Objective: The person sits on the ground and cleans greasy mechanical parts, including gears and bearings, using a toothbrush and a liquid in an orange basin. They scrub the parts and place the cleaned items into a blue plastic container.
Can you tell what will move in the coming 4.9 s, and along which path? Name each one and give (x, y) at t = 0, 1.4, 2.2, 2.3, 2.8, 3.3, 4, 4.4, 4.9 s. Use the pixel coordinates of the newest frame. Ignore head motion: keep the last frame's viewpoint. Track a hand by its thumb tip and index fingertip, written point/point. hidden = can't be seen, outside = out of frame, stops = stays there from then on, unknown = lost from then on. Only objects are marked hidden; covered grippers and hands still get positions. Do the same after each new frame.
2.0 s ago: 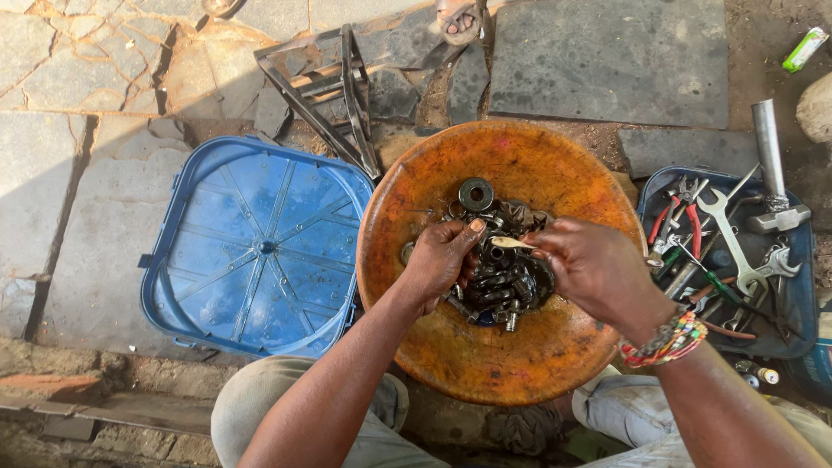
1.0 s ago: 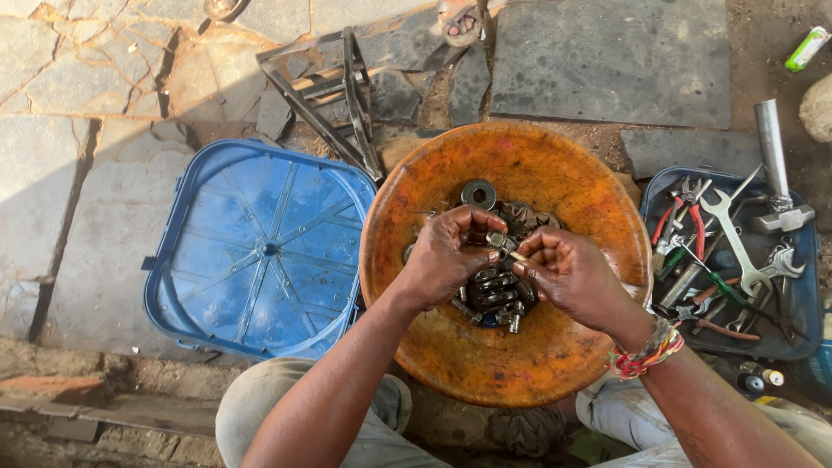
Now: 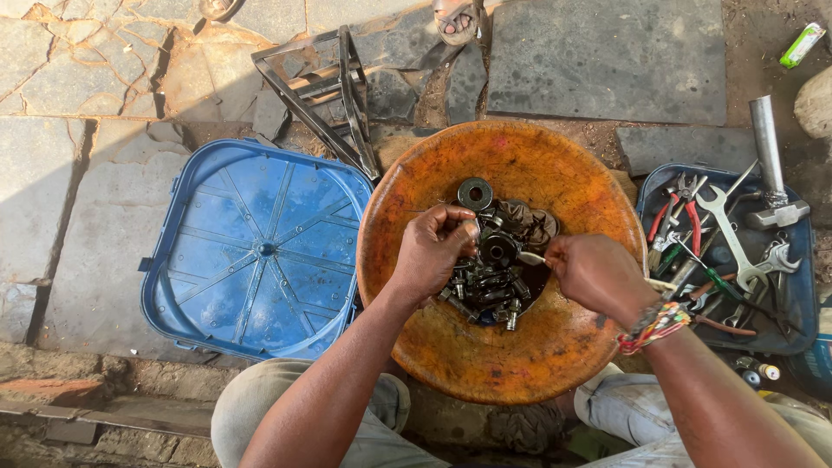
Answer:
cream toothbrush: (598, 273) hidden (557, 299) (563, 281) (562, 285) (530, 328) stops
small metal bushing: (472, 230) (498, 252) (500, 251) (494, 251) (489, 252) (467, 229) (478, 241) (491, 243) (484, 239)
greasy brown rag: (526, 221) (526, 221) (526, 221) (526, 221) (526, 221) (530, 223) (536, 270) (539, 229) (502, 229)
left hand: (471, 227)/(471, 222) (497, 256)/(496, 238) (495, 263)/(498, 244) (496, 261)/(498, 243) (487, 262)/(497, 244) (471, 228)/(472, 235) (477, 235)/(483, 248) (477, 232)/(496, 242) (505, 241)/(510, 246)
right hand: (560, 265)/(552, 260) (515, 276)/(510, 267) (518, 269)/(510, 271) (519, 276)/(518, 268) (515, 272)/(510, 282) (544, 256)/(542, 246) (552, 292)/(534, 270) (537, 226)/(530, 219) (495, 220)/(491, 220)

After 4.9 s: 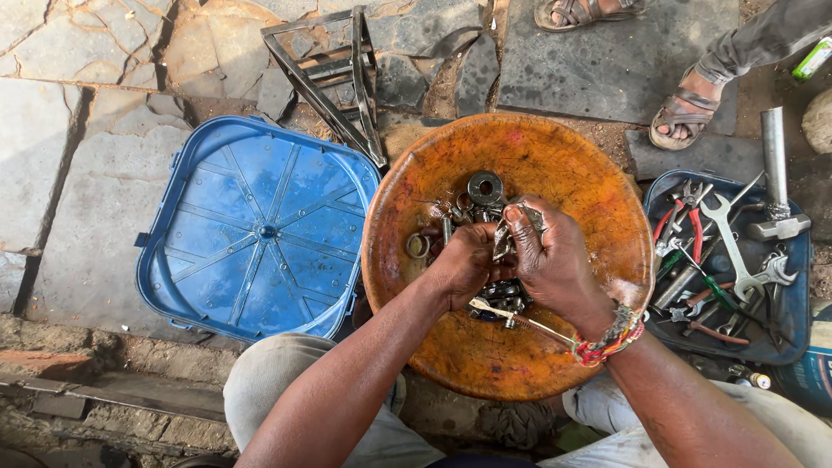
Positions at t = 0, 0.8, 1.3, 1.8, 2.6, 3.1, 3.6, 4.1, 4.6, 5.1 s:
cream toothbrush: (533, 325) (533, 325) (533, 325) (533, 325) (533, 325) (533, 325) (534, 322) (547, 328) (587, 282) (573, 252)
small metal bushing: (494, 236) (481, 228) (476, 229) (486, 233) (491, 243) (482, 225) (470, 218) (470, 218) (472, 223) (489, 239)
greasy brown rag: (517, 227) (542, 244) (544, 242) (538, 264) (519, 245) (547, 255) (545, 299) stops
left hand: (515, 240)/(520, 246) (489, 234)/(484, 228) (486, 242)/(484, 219) (495, 249)/(488, 231) (499, 253)/(504, 231) (489, 240)/(486, 213) (477, 209)/(479, 216) (473, 212)/(476, 218) (476, 216)/(477, 230) (491, 229)/(488, 250)
right hand: (510, 218)/(505, 218) (520, 247)/(532, 236) (530, 261)/(546, 230) (529, 269)/(530, 259) (532, 259)/(501, 243) (545, 267)/(537, 261) (522, 300)/(523, 312) (530, 323)/(529, 324) (575, 278)/(572, 281) (561, 262)/(533, 247)

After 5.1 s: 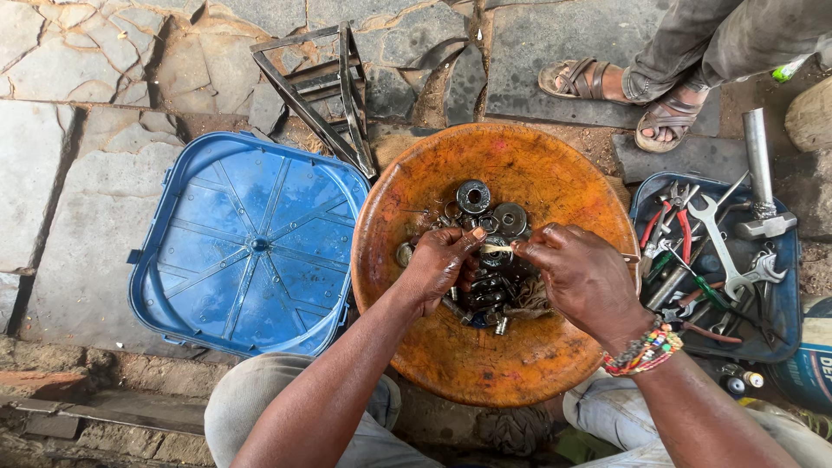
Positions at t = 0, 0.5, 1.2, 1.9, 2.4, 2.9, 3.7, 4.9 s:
cream toothbrush: (559, 254) (559, 279) (541, 281) (559, 276) (550, 277) (557, 285) (578, 270) (555, 280)
small metal bushing: (477, 243) (487, 243) (482, 246) (493, 243) (487, 247) (493, 262) (471, 229) (486, 248)
left hand: (478, 233)/(476, 254) (487, 252)/(496, 233) (490, 259)/(498, 236) (490, 249)/(490, 244) (492, 261)/(502, 244) (500, 275)/(505, 249) (470, 227)/(476, 233) (486, 261)/(487, 249)
right hand: (546, 264)/(518, 249) (512, 280)/(516, 261) (525, 278)/(509, 274) (516, 270)/(510, 266) (523, 275)/(504, 272) (507, 295)/(506, 306) (549, 266)/(536, 251) (513, 267)/(507, 259)

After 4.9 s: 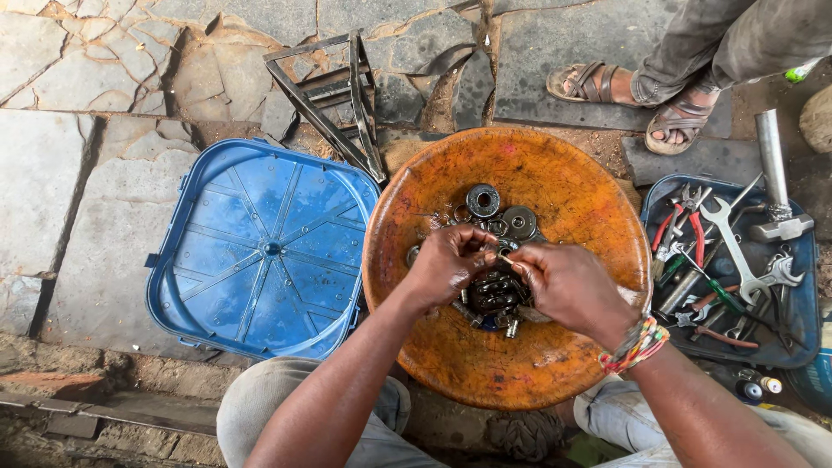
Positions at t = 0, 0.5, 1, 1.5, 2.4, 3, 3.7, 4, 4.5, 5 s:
cream toothbrush: (562, 281) (553, 278) (581, 278) (557, 282) (569, 260) (562, 267) (554, 299) (558, 287) (565, 265) (565, 263)
small metal bushing: (493, 250) (488, 252) (467, 235) (491, 255) (481, 231) (497, 241) (491, 268) (504, 267) hidden hidden
left hand: (492, 262)/(493, 250) (491, 266)/(494, 247) (467, 226)/(469, 240) (492, 258)/(493, 252) (481, 222)/(480, 242) (495, 243)/(498, 236) (501, 282)/(503, 268) (507, 275)/(510, 257) (492, 245)/(477, 280) (494, 241)/(488, 275)
right hand: (519, 268)/(513, 260) (511, 266)/(513, 260) (551, 270)/(545, 269) (516, 270)/(507, 260) (530, 258)/(526, 243) (534, 266)/(514, 259) (513, 283)/(509, 295) (524, 275)/(522, 286) (509, 272)/(509, 263) (510, 272)/(513, 261)

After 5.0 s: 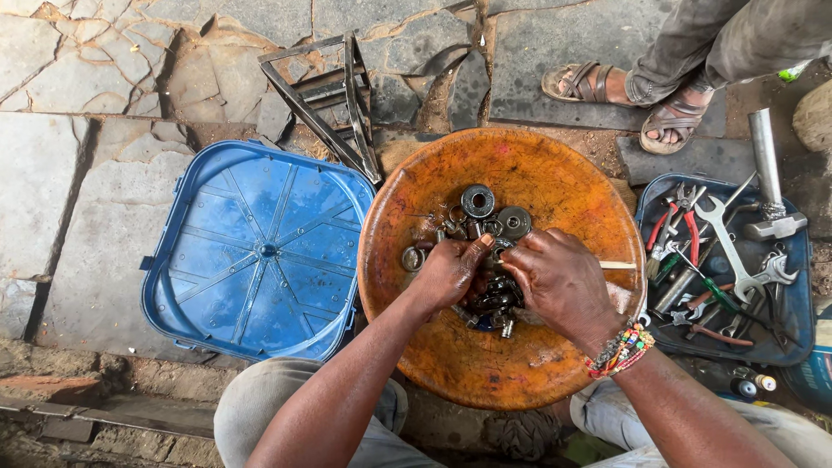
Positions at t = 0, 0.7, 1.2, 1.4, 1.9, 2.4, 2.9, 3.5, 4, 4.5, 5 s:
cream toothbrush: (562, 263) (586, 259) (594, 285) (585, 260) (561, 290) (598, 266) (569, 253) (599, 267) (600, 268) (595, 280) (589, 282)
small metal bushing: hidden hidden (467, 241) (477, 245) (488, 264) (473, 235) (485, 249) (462, 224) hidden hidden hidden
greasy brown rag: (532, 316) (532, 316) (532, 316) (532, 316) (532, 316) (532, 316) (532, 316) (532, 316) (532, 316) (532, 316) (539, 283)
left hand: (490, 241)/(484, 275) (455, 222)/(459, 252) (473, 246)/(475, 233) (478, 247)/(484, 238) (491, 279)/(493, 260) (472, 233)/(478, 228) (484, 241)/(484, 263) (467, 226)/(466, 222) (451, 269)/(441, 263) (436, 254)/(431, 234) (494, 262)/(507, 231)
right hand: (506, 272)/(509, 260) (532, 253)/(533, 244) (568, 271)/(547, 273) (543, 261)/(535, 254) (524, 287)/(503, 280) (561, 256)/(557, 258) (525, 268)/(513, 257) (560, 252)/(556, 252) (553, 254)/(551, 251) (553, 266)/(544, 263) (548, 283)/(550, 264)

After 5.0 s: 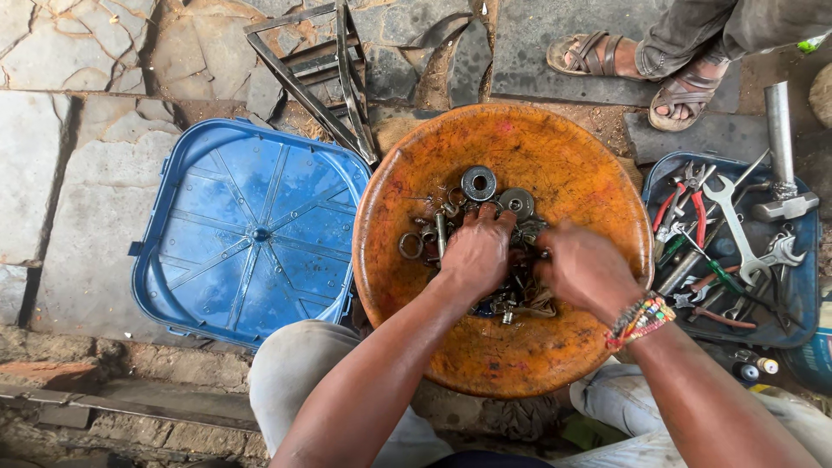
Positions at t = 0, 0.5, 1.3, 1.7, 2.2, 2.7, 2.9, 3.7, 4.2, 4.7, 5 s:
greasy brown rag: (541, 276) (543, 238) (524, 200) (516, 225) (550, 198) (508, 233) (529, 232) (524, 201) (506, 226) (506, 240) (499, 225)
black gear with hub: (499, 226) (486, 224) (502, 219) (500, 218) (496, 217) (477, 215) (473, 212) (503, 227) (493, 226) (463, 231) (471, 231)
left hand: (492, 248)/(506, 216) (476, 196)/(503, 207) (480, 209)/(502, 207) (498, 211)/(500, 210) (477, 181)/(502, 190) (480, 193)/(474, 190) (473, 206)/(467, 191) (503, 230)/(502, 218) (492, 215)/(491, 211) (451, 200)/(472, 201) (459, 200)/(477, 203)
right hand: (548, 269)/(550, 250) (544, 254)/(529, 219) (526, 200)/(521, 195) (507, 229)/(509, 214) (537, 206)/(532, 187) (501, 243)/(504, 234) (523, 242)/(525, 219) (533, 200)/(537, 189) (504, 225)/(500, 217) (524, 251)/(516, 235) (510, 232)/(500, 212)

